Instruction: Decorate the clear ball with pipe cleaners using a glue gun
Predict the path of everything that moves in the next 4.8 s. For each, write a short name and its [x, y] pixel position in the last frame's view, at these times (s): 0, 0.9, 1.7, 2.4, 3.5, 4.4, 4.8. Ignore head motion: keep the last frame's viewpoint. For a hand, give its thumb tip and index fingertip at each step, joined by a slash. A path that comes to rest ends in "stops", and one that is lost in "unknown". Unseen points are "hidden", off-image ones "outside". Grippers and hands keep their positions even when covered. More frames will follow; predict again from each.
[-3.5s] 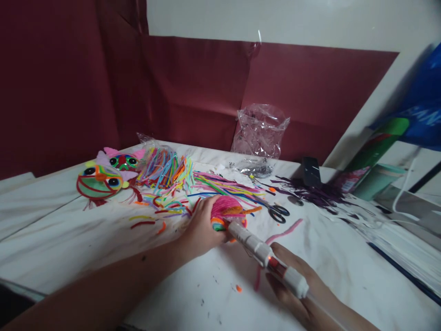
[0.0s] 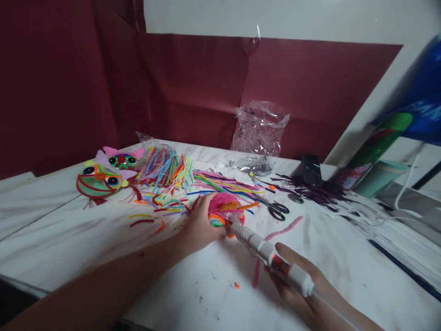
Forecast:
right hand: [263, 267]/[271, 275] [267, 267]/[276, 275] [272, 267]/[279, 278] [273, 264]/[276, 275] [274, 267]/[277, 276] [272, 263]/[276, 276] [274, 268]/[276, 276]

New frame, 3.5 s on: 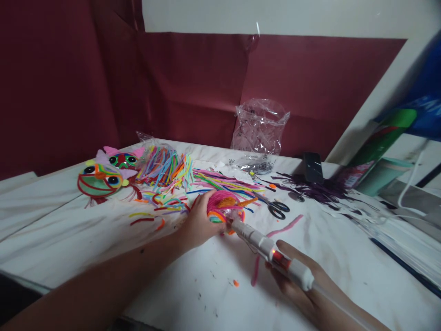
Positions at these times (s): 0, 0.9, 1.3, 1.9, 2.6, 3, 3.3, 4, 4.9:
clear ball decorated with colorful pipe cleaners: [225, 211] [226, 211] [226, 211] [227, 211] [227, 211] [228, 212] [224, 210] [217, 202] [220, 209]
white hot glue gun: [271, 253] [269, 252] [271, 251] [268, 250] [273, 253] [273, 252] [290, 253] [344, 239] [348, 250]
long pink pipe cleaner: [269, 234] [269, 234] [269, 234] [269, 234] [269, 234] [269, 234] [269, 234] [269, 234] [309, 256]
left hand: [231, 228]/[218, 192] [230, 229]/[219, 193] [231, 229]/[218, 193] [231, 229]/[220, 192] [231, 229]/[219, 192] [232, 229]/[219, 192] [229, 223]/[215, 191] [221, 205]/[209, 188] [226, 222]/[212, 192]
right hand: [272, 265]/[276, 273] [271, 261]/[275, 273] [272, 266]/[275, 273] [274, 265]/[272, 271] [277, 268]/[281, 278] [275, 265]/[280, 277] [286, 265]/[282, 266] [354, 252]/[356, 255] [237, 218]/[238, 225]

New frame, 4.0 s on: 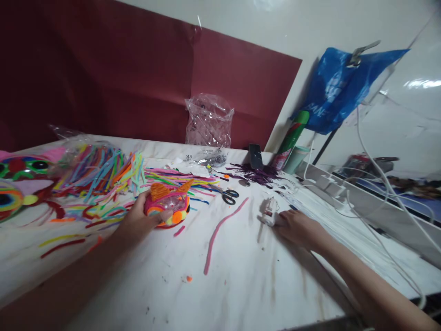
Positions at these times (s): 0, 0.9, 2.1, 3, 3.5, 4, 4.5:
clear ball decorated with colorful pipe cleaners: [167, 205] [169, 212] stops
white hot glue gun: [273, 213] [276, 224] stops
long pink pipe cleaner: [218, 226] [244, 237] [247, 237] [245, 234] [238, 236] [238, 238] [240, 239]
left hand: [171, 208]/[159, 191] [178, 224]/[162, 195] [170, 214]/[166, 194] [174, 216]/[169, 195] [171, 212]/[167, 194] [168, 211]/[165, 195] [162, 207]/[166, 194]
right hand: [280, 222]/[281, 223] [186, 218]/[186, 225] [189, 220]/[189, 226] [189, 219]/[190, 227] [187, 223]/[184, 230] [185, 227]/[178, 224] [186, 226]/[180, 227]

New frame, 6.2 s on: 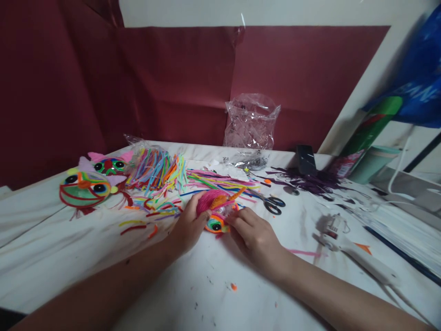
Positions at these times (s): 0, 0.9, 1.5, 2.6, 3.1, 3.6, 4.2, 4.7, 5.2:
long pink pipe cleaner: [297, 252] [299, 251] [290, 238] [289, 235] [289, 237] [311, 249] [305, 242] [300, 237] hidden
left hand: [208, 210]/[207, 193] [216, 208]/[204, 193] [217, 212]/[208, 193] [220, 216]/[207, 193] [217, 210]/[208, 192] [218, 214]/[204, 191] [223, 221]/[206, 194] [220, 218]/[206, 193] [223, 221]/[204, 192]
right hand: [233, 224]/[226, 227] [234, 222]/[226, 223] [235, 221]/[226, 229] [231, 221]/[230, 229] [231, 221]/[233, 230] [236, 218]/[232, 221] [235, 220]/[235, 227] stops

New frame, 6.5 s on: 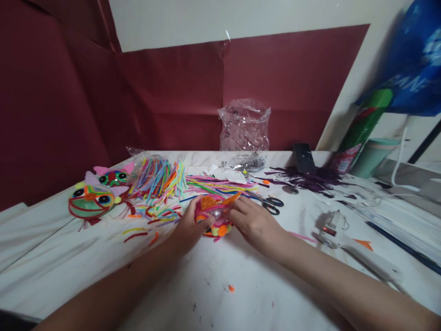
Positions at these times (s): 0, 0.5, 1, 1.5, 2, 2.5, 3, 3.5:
long pink pipe cleaner: [298, 235] [275, 206] [288, 223] [306, 237] hidden hidden hidden [307, 239]
left hand: [214, 216]/[206, 198] [214, 216]/[207, 198] [212, 213]/[206, 197] [204, 206]/[204, 197] [202, 207]/[203, 197] [203, 209]/[203, 198] [203, 206]/[204, 198] [212, 212]/[205, 198]

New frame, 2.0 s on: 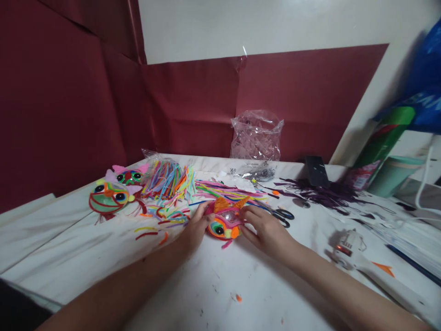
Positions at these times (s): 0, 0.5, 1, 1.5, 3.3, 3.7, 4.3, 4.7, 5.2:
clear ball decorated with colorful pipe cleaners: [225, 220] [225, 220] [225, 218] [223, 219] [228, 210] stops
white hot glue gun: [362, 264] [362, 264] [362, 264] [362, 264] hidden [334, 231] [274, 224] [263, 221] [265, 222]
long pink pipe cleaner: hidden hidden hidden [322, 254] [286, 208] [265, 204] [277, 195] [298, 224] [264, 212]
left hand: [213, 212]/[214, 202] [214, 213]/[214, 203] [213, 211]/[214, 203] [223, 218]/[215, 203] [224, 214]/[230, 207] [225, 209]/[228, 211] [224, 208]/[226, 213] stops

